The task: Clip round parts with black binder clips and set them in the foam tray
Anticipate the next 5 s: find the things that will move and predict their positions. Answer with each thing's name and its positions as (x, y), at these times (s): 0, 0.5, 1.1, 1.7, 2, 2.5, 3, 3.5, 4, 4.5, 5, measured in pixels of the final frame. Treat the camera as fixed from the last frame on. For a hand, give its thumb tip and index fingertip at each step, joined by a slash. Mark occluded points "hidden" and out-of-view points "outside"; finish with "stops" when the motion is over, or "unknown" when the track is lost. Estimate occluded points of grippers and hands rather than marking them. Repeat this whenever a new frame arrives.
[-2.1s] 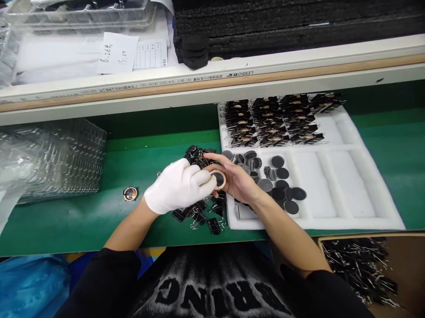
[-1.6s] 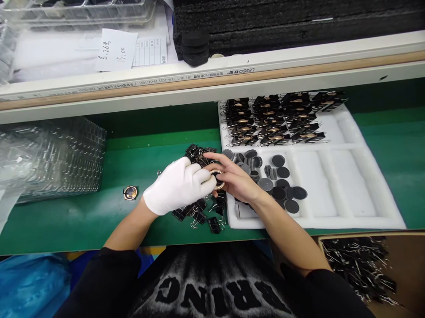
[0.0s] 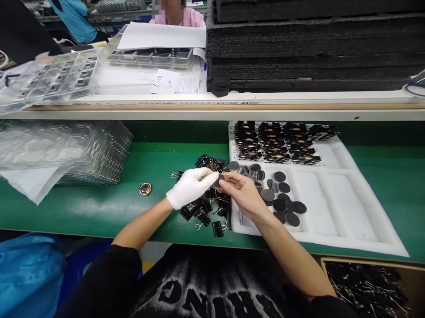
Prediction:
gold round part with dark disc: (218, 180) (217, 186) (222, 196) (231, 186) (221, 182) (193, 155) (192, 160) (188, 162) (187, 162) (199, 144) (218, 170)
black binder clip: (179, 175) (181, 175) (208, 189) (209, 188) (180, 163) (180, 165) (181, 167) (182, 166) (182, 166) (191, 144) (219, 163)
left hand: (215, 171)/(212, 182) (183, 170)/(172, 180) (210, 197)/(192, 196) (203, 192)/(188, 195) (181, 162)/(165, 170) (180, 140)/(176, 147) (177, 143)/(174, 147) (175, 146)/(174, 146) (176, 146)/(174, 146) (180, 164)/(179, 172) (183, 187)/(178, 191)
right hand: (220, 181)/(218, 176) (217, 185)/(213, 182) (221, 198)/(217, 193) (232, 186)/(229, 183) (220, 180)/(217, 176) (190, 163)/(188, 154) (194, 166)/(189, 159) (188, 170)/(183, 163) (186, 171)/(182, 163) (191, 155)/(193, 142) (216, 170)/(216, 165)

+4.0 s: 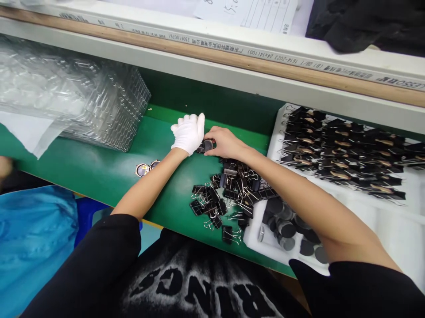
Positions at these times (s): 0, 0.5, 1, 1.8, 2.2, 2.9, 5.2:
gold round part with dark disc: (209, 144) (238, 129) (264, 181) (249, 201) (265, 187) (260, 188) hidden
black binder clip: (201, 148) (227, 127) (272, 174) (252, 202) (285, 184) (278, 185) hidden
black binder clip: hidden hidden (196, 183) (233, 190) (238, 188) (240, 189) hidden
left hand: (200, 120)/(197, 119) (206, 152)/(200, 159) (200, 178)/(192, 179) (233, 198)/(208, 202) (229, 195)/(218, 207) (231, 199)/(223, 211) (161, 172)/(157, 160)
right hand: (205, 155)/(202, 144) (223, 143)/(230, 123) (264, 183)/(259, 169) (239, 216)/(235, 197) (272, 189)/(264, 178) (260, 191)/(257, 176) (329, 244)/(328, 232)

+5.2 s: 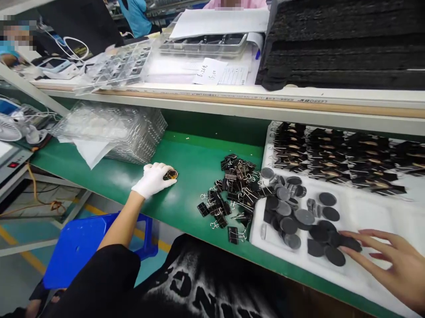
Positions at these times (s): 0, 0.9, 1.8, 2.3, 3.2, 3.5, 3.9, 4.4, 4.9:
gold round part: (171, 175) (226, 204) (241, 206) (234, 210) (251, 199) (240, 203) (236, 204) (245, 202) (245, 190)
dark round disc: (349, 244) (234, 204) (243, 205) (236, 212) (251, 199) (240, 203) (236, 204) (244, 201) (243, 188)
black binder clip: hidden hidden (222, 189) (226, 199) (255, 189) (247, 194) (237, 200) (244, 199) (255, 184)
black binder clip: hidden hidden hidden hidden (220, 185) (210, 181) (220, 198) (225, 197) (200, 164)
left hand: (175, 180)/(172, 172) (228, 208)/(227, 196) (222, 184)/(217, 188) (222, 205)/(203, 205) (216, 183)/(205, 189) (207, 180)/(197, 186) (211, 194)/(202, 194) (220, 203)/(205, 206) (199, 158)/(186, 171)
right hand: (340, 244)/(339, 234) (233, 210)/(238, 198) (238, 205)/(234, 200) (234, 211)/(230, 206) (249, 198)/(248, 191) (239, 203)/(237, 195) (227, 212)/(226, 200) (237, 208)/(237, 197) (243, 186)/(252, 178)

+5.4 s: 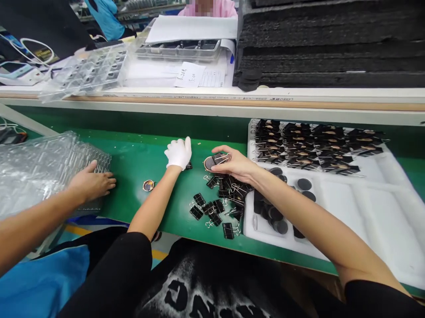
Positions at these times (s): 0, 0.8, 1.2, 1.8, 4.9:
gold round part: (210, 163) (198, 164) (198, 163) (197, 162) hidden
dark round disc: (210, 163) (197, 163) (198, 162) (197, 161) hidden
black binder clip: (220, 158) (202, 160) (202, 161) (201, 160) hidden
left hand: (189, 139)/(185, 145) (184, 143)/(183, 146) (184, 143)/(184, 146) (185, 142)/(184, 146) (171, 180)/(169, 173)
right hand: (211, 169)/(213, 152) (201, 167)/(202, 161) stops

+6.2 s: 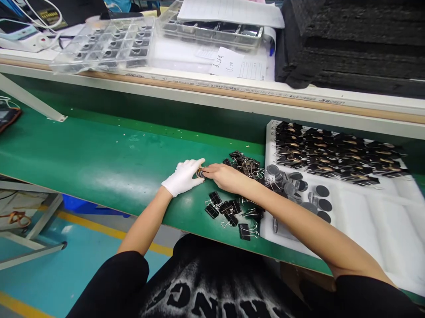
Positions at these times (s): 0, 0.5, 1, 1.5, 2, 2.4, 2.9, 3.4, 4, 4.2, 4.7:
gold round part: (200, 172) (204, 171) (219, 169) (236, 196) (246, 204) (258, 195) (253, 207) (275, 182) (259, 196) (257, 199) (258, 191)
dark round disc: hidden (205, 169) (220, 168) (238, 196) (247, 204) (258, 195) (253, 207) (275, 182) (259, 195) (257, 198) (258, 191)
black binder clip: hidden hidden (217, 189) (225, 189) (232, 197) (236, 203) (240, 214) (277, 175) (260, 194) (259, 197) (266, 185)
black binder clip: hidden hidden hidden hidden hidden hidden hidden (226, 207) (238, 193) (239, 193) (234, 188)
left hand: (202, 178)/(205, 160) (199, 176)/(201, 159) (213, 186)/(202, 198) (216, 193)/(209, 197) (230, 204)/(214, 208) (224, 207)/(210, 211) (225, 215)/(210, 218) (219, 209)/(212, 204) (231, 189)/(229, 196) (231, 198)/(221, 200) (232, 197)/(225, 205)
right hand: (213, 176)/(202, 179) (203, 175)/(202, 168) (214, 173)/(213, 169) (234, 205)/(228, 196) (244, 214)/(237, 202) (257, 200)/(248, 195) (253, 214)/(241, 207) (272, 186)/(262, 178) (253, 207)/(252, 198) (253, 210)/(251, 199) (258, 192)/(253, 182)

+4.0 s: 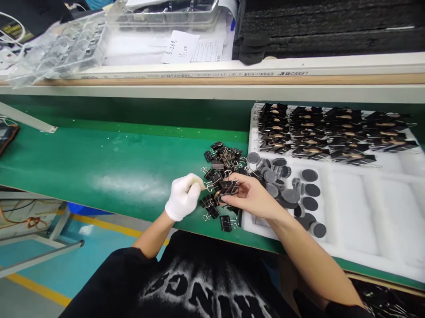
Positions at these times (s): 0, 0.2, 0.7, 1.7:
gold round part: (228, 189) (226, 192) (227, 184) (227, 180)
black binder clip: (229, 186) (228, 190) (236, 177) (235, 173)
black binder clip: (210, 187) (213, 187) (209, 182) (219, 186)
left hand: (201, 184)/(202, 191) (205, 193)/(194, 195) (206, 191)/(200, 200) (218, 194)/(212, 202)
right hand: (220, 200)/(223, 191) (220, 204)/(221, 192) (225, 185)/(225, 175) (224, 181)/(230, 175)

